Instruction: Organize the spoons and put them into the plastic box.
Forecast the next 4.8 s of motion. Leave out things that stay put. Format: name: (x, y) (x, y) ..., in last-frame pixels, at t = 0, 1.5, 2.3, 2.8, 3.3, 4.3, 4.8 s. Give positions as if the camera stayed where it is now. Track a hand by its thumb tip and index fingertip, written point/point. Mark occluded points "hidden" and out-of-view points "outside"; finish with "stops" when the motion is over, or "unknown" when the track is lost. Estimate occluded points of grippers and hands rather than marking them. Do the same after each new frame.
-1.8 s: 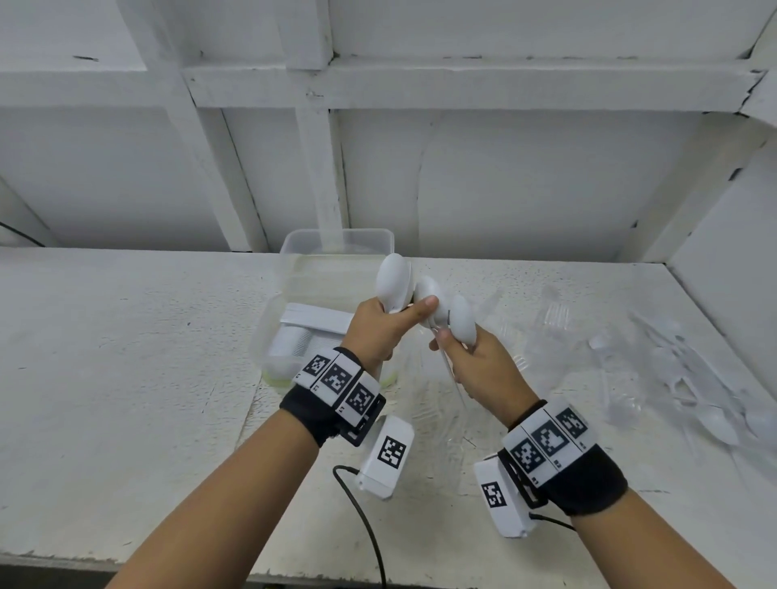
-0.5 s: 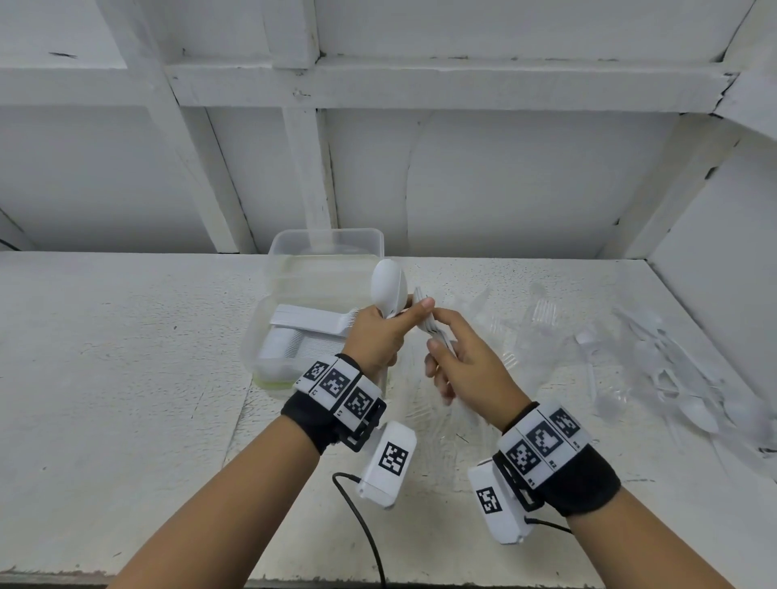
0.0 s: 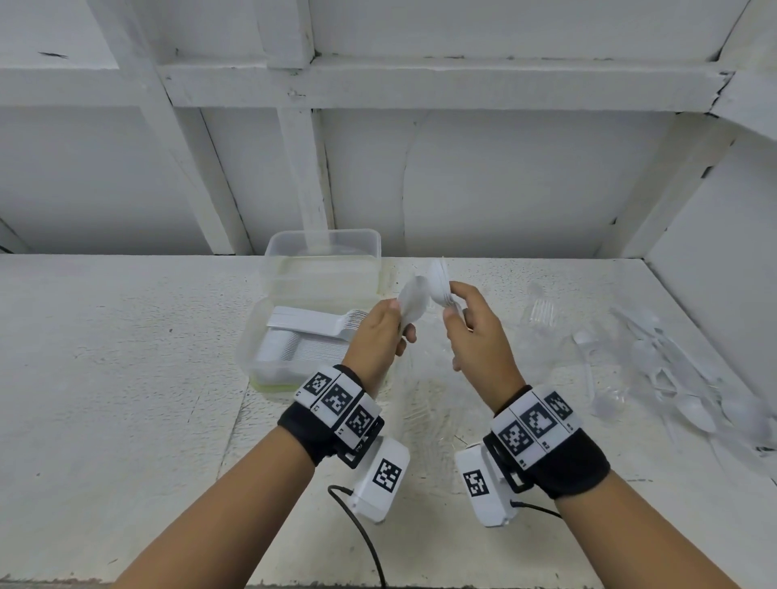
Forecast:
bunch of white plastic spoons: (426, 300) (425, 335) (409, 344) (331, 322) (348, 328) (363, 339) hidden
left hand: (395, 301)/(415, 309) (421, 308)/(431, 306) (399, 369)/(394, 346) (312, 327)/(319, 312) (328, 340)/(340, 325) (383, 315)/(377, 316) (588, 360)/(575, 365)
right hand: (448, 305)/(437, 284) (429, 323)/(413, 306) (432, 334)/(428, 333) (391, 321)/(390, 306) (383, 330)/(385, 313) (424, 330)/(418, 318) (637, 378)/(627, 371)

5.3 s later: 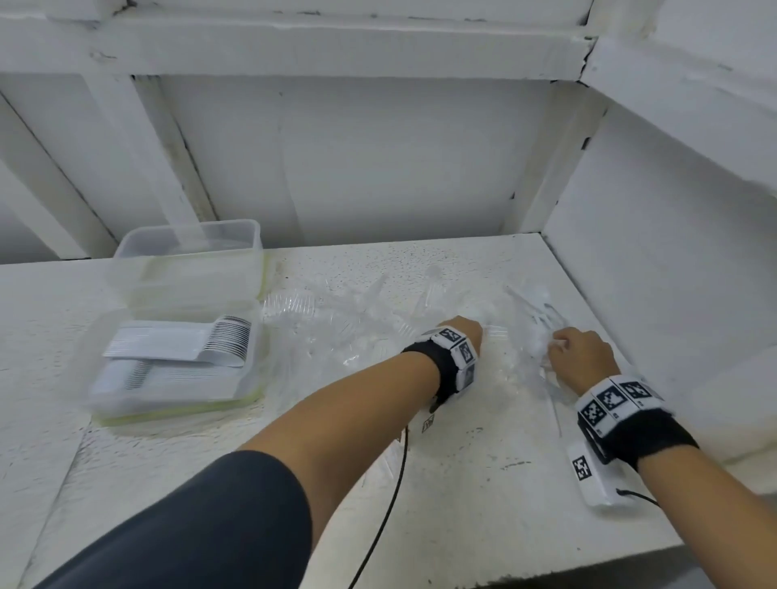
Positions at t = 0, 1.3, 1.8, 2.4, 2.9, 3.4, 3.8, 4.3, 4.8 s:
pair of white plastic spoons: hidden (356, 335) (396, 310) (428, 307) (442, 313) (582, 336) (564, 349) (563, 341) (563, 354)
bunch of white plastic spoons: hidden hidden (493, 334) (502, 330) (505, 350) (631, 300) (605, 307) (606, 325) (613, 327)
left hand: (468, 359)/(472, 347) (327, 321)/(331, 327) (370, 316)/(375, 328) (411, 323)/(413, 332) (434, 325)/(425, 338) (558, 344)/(542, 357) (533, 370)/(527, 362) (541, 345)/(528, 353) (534, 358)/(534, 360)
right hand: (555, 345)/(556, 338) (481, 366)/(487, 358) (530, 333)/(522, 332) (487, 340)/(501, 327) (515, 367)/(518, 364) (632, 325)/(631, 311) (609, 330)/(601, 319) (608, 348)/(604, 340) (612, 347)/(608, 341)

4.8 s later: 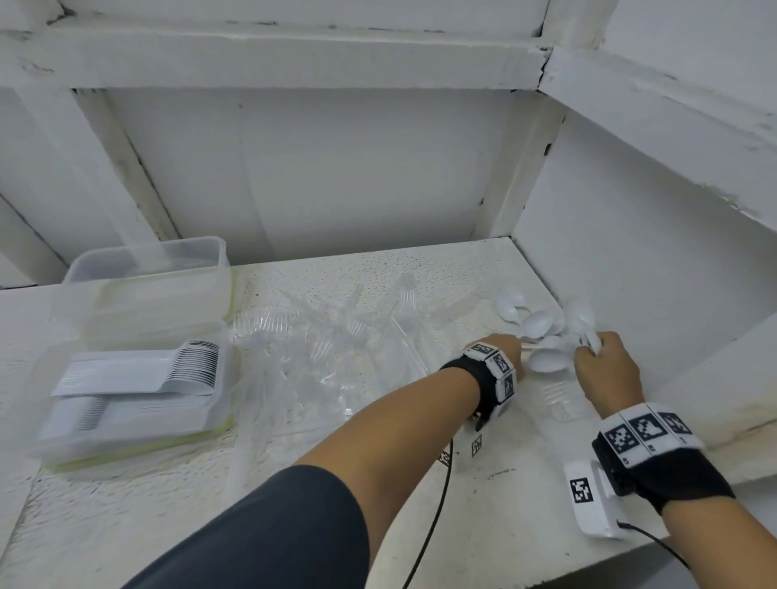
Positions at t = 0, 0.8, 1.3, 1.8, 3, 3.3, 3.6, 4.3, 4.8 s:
pair of white plastic spoons: (539, 357) (448, 292) (478, 324) (414, 263) (201, 313) (192, 314) (191, 312) (189, 318) (192, 320)
bunch of white plastic spoons: (585, 328) (521, 315) (551, 286) (495, 272) (281, 342) (284, 357) (275, 368) (269, 367) (252, 375)
left hand: (512, 363)/(512, 366) (445, 308)/(445, 314) (467, 351)/(454, 338) (412, 287)/(405, 288) (245, 316)/(239, 339) (241, 317)/(242, 336) (246, 327)/(241, 343) (242, 325)/(246, 347) (247, 329)/(252, 335)
right hand: (585, 347)/(581, 342) (509, 336)/(522, 349) (545, 301)/(544, 305) (493, 290)/(489, 282) (281, 355)/(275, 367) (275, 357)/(261, 344) (260, 367)/(245, 375) (268, 377)/(278, 354) (255, 347)/(241, 346)

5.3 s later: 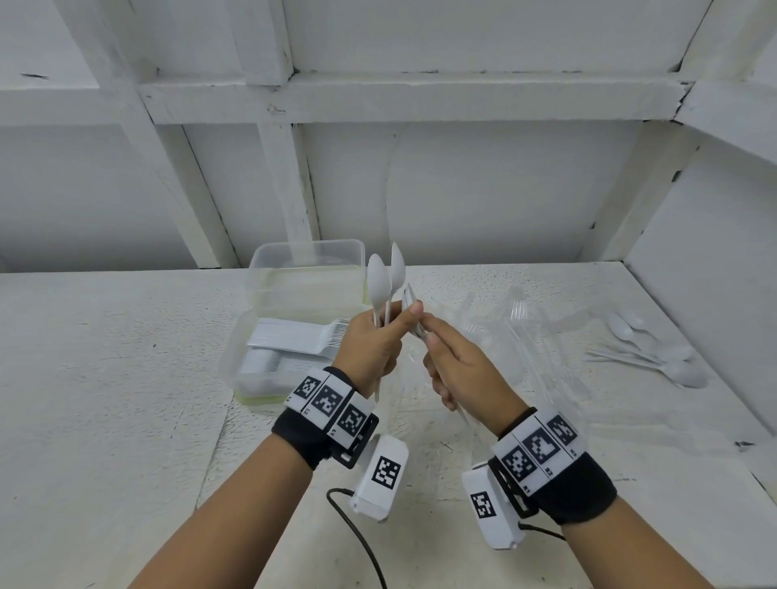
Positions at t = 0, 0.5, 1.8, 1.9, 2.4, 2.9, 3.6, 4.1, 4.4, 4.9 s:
pair of white plastic spoons: (384, 291) (394, 295) (400, 339) (398, 339) (392, 346) (386, 347) (373, 325) (331, 325) (312, 289) (330, 341)
bunch of white plastic spoons: (420, 325) (436, 305) (412, 320) (413, 323) (391, 339) (386, 347) (373, 325) (331, 325) (312, 289) (330, 341)
left hand: (418, 303)/(416, 321) (395, 301)/(408, 318) (418, 337)/(427, 350) (407, 334)/(424, 342) (380, 323)/(405, 321) (377, 305)/(400, 323) (360, 301)/(392, 306) (337, 331)/(349, 339) (299, 299)/(300, 307) (306, 357)/(316, 349)
right hand: (427, 326)/(407, 301) (449, 309)/(433, 310) (416, 335)/(410, 325) (422, 338)/(418, 320) (405, 350)/(393, 326) (388, 353)/(385, 325) (392, 368)/(385, 319) (349, 366)/(343, 344) (366, 324)/(366, 308) (360, 342)/(371, 318)

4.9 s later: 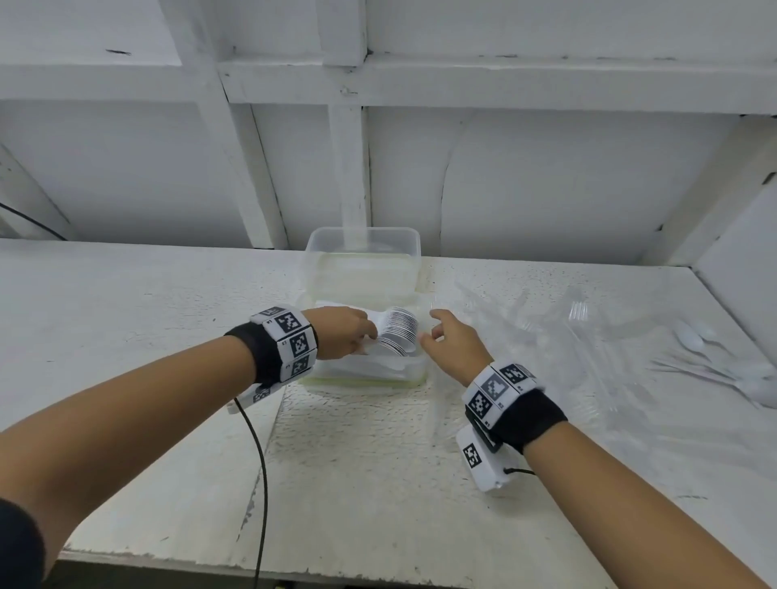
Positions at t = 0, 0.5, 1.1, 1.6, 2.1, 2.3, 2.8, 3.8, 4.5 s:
pair of white plastic spoons: hidden hidden hidden hidden hidden hidden hidden (688, 368) (661, 373)
few white plastic spoons: hidden hidden hidden hidden hidden hidden hidden (676, 323) (731, 316)
left hand: (365, 342)/(372, 335) (375, 342)/(368, 331) (374, 343)/(365, 330) (373, 335)/(370, 326) (613, 328)/(601, 324) (667, 342)/(650, 341) (641, 352)/(638, 337) (646, 365)/(634, 367) (643, 364)/(631, 366)
right hand: (421, 331)/(430, 308) (421, 333)/(430, 310) (420, 332)/(429, 311) (426, 327)/(434, 309) (615, 342)/(607, 334) (696, 355)/(684, 348) (659, 358)/(670, 355) (692, 346)/(691, 344) (733, 335)/(733, 329)

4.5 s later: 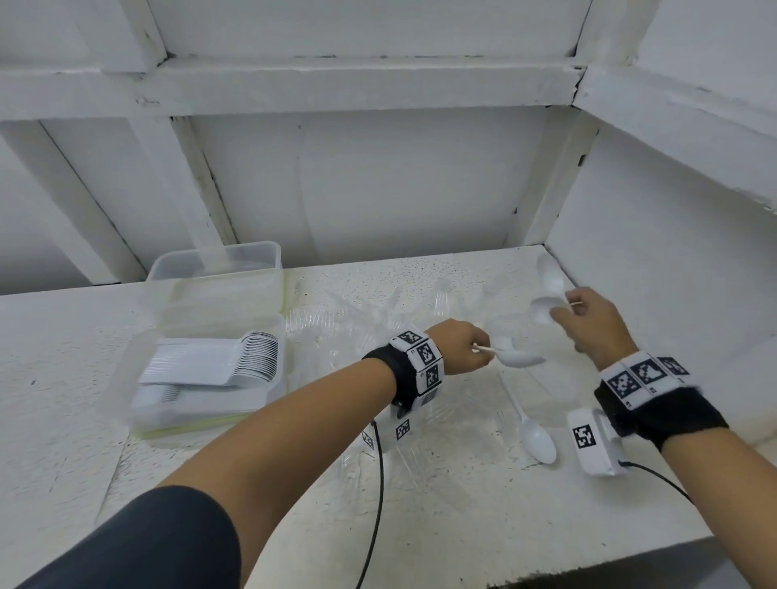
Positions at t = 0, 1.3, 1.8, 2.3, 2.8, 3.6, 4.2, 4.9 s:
pair of white plastic spoons: (505, 353) (408, 300) (368, 295) (333, 327) (326, 356) (334, 336) (320, 340) (310, 389)
few white plastic spoons: (552, 291) (510, 334) (452, 275) (391, 306) (400, 310) (372, 318) (351, 319) (334, 348)
left hand: (488, 349)/(483, 350) (391, 319)/(400, 329) (366, 317)/(379, 322) (324, 319)/(347, 334) (324, 350)/(343, 354) (351, 354)/(331, 308) (332, 347)/(330, 313) (290, 313)/(319, 332)
right hand: (555, 308)/(556, 303) (521, 362)/(524, 357) (432, 299)/(436, 308) (361, 322)/(370, 339) (372, 321)/(380, 342) (342, 338)/(352, 358) (324, 341)/(340, 365) (313, 377)/(313, 368)

